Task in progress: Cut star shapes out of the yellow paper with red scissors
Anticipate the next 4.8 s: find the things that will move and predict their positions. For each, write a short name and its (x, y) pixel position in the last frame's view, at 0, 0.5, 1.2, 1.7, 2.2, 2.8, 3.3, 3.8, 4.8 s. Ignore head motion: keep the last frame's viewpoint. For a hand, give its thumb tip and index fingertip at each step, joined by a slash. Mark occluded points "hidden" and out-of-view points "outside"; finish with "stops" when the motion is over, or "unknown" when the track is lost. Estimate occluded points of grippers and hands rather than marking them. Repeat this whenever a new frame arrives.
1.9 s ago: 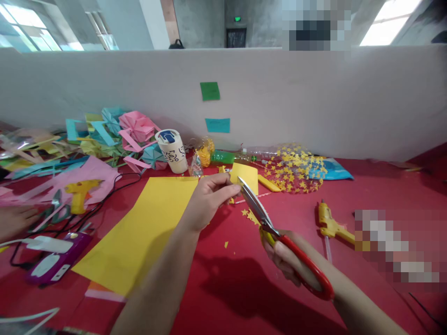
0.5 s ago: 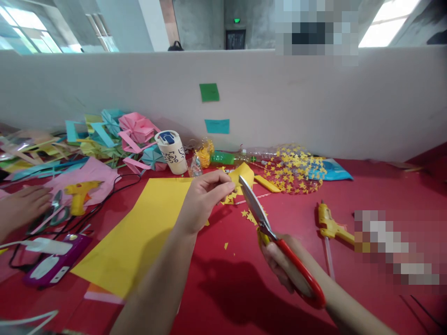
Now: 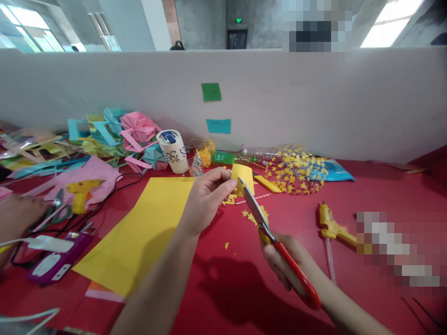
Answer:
yellow paper strip with star cutouts: (243, 178) (239, 182) (250, 192) (235, 190) (237, 195) (236, 196) (235, 193) (233, 195) (235, 199)
left hand: (236, 181)/(232, 191) (231, 185)/(226, 192) (239, 195)/(233, 204) (233, 179)/(234, 183) (235, 181)/(232, 190) (232, 185)/(231, 191) (233, 187)/(231, 192) (232, 188)/(229, 195) (233, 188)/(228, 198)
right hand: (258, 245)/(274, 260) (269, 251)/(279, 267) (264, 246)/(282, 261) (263, 246)/(281, 259) (272, 246)/(282, 262) (272, 254)/(283, 268) (270, 248)/(280, 265) (271, 247)/(285, 265) (270, 246)/(283, 262)

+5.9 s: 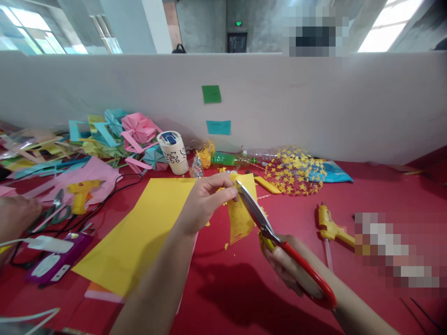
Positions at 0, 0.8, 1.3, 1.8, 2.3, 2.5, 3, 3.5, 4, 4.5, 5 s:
red-handled scissors: (277, 241) (294, 231) (305, 225) (333, 218) (309, 227) (288, 232) (270, 247) (270, 248) (270, 248) stops
yellow paper strip with star cutouts: (242, 205) (253, 217) (269, 233) (290, 234) (268, 230) (239, 226) (230, 218) (229, 219) (226, 220) (220, 221) (217, 223)
left hand: (236, 190)/(235, 202) (246, 201)/(243, 212) (256, 209)/(255, 218) (262, 222)/(257, 225) (269, 219)/(270, 219) (244, 205)/(242, 206) (235, 205)/(231, 208) (234, 203)/(232, 207) (236, 207)/(237, 207) (231, 209)/(233, 212) (229, 210)/(232, 211)

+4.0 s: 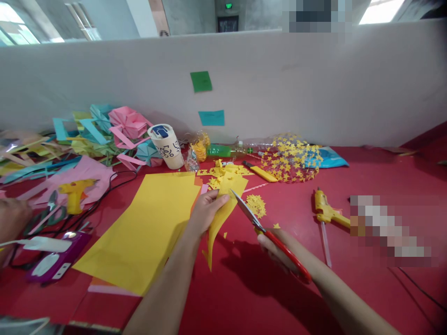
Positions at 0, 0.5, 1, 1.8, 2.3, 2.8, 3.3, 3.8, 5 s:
yellow paper strip with star cutouts: (222, 209) (217, 211) (214, 213) (213, 222) (239, 216) (240, 221) (240, 221) (241, 222) (233, 197)
left hand: (231, 196)/(233, 196) (227, 198)/(229, 202) (224, 199)/(228, 201) (224, 196)/(225, 205) (233, 195)/(225, 211) (234, 196)/(232, 210) (234, 197)/(228, 215) (233, 197)/(226, 216) (253, 212)/(255, 250)
right hand: (255, 236)/(269, 252) (255, 237)/(272, 254) (253, 239)/(272, 255) (253, 244)/(271, 255) (256, 236)/(263, 255) (252, 240)/(260, 260) (250, 237)/(260, 260) (248, 238)/(262, 261) (260, 228)/(265, 251)

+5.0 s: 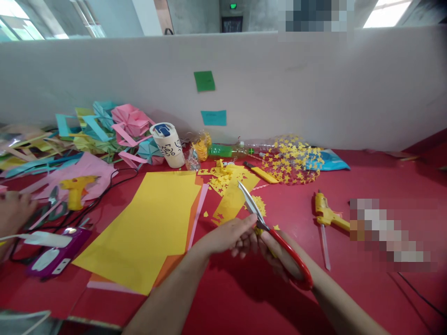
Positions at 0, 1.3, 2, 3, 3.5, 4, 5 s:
red-handled scissors: (269, 231) (261, 242) (262, 239) (265, 238) stops
yellow paper strip with star cutouts: (234, 197) (211, 189) (215, 188) (211, 191) (209, 195) stops
left hand: (254, 213)/(254, 251) (212, 193)/(210, 205) (219, 194)/(217, 208) (223, 197)/(229, 209) (225, 199)/(225, 205) stops
right hand: (260, 229)/(264, 252) (254, 247)/(264, 264) (257, 246)/(261, 263) (254, 239)/(265, 256) (254, 246)/(264, 262) (253, 247)/(263, 264) (254, 242)/(267, 260)

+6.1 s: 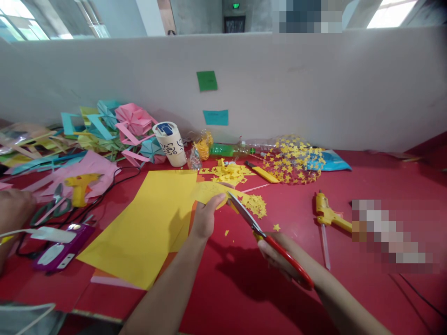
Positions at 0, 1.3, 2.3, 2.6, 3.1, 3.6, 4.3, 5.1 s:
yellow paper strip with star cutouts: (212, 193) (197, 213) (209, 181) (212, 184) (218, 179) (221, 180) (214, 184) (217, 189)
left hand: (224, 195)/(225, 196) (231, 196)/(230, 186) (225, 193)/(232, 192) (225, 193)/(232, 188) (223, 190)/(222, 178) (223, 190)/(219, 179) (222, 192)/(221, 181) (228, 196)/(227, 202)

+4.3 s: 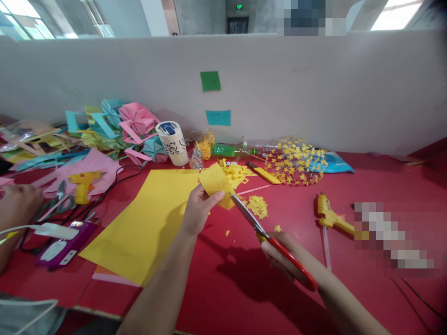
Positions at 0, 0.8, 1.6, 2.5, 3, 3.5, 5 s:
yellow paper strip with star cutouts: (217, 183) (219, 189) (221, 189) (239, 180) (243, 179) (244, 186) (240, 191)
left hand: (225, 192)/(224, 181) (230, 196)/(229, 202) (231, 196)/(228, 203) (224, 191)/(222, 194) (224, 192)/(220, 173) (226, 198)/(228, 183) (225, 201)/(229, 184)

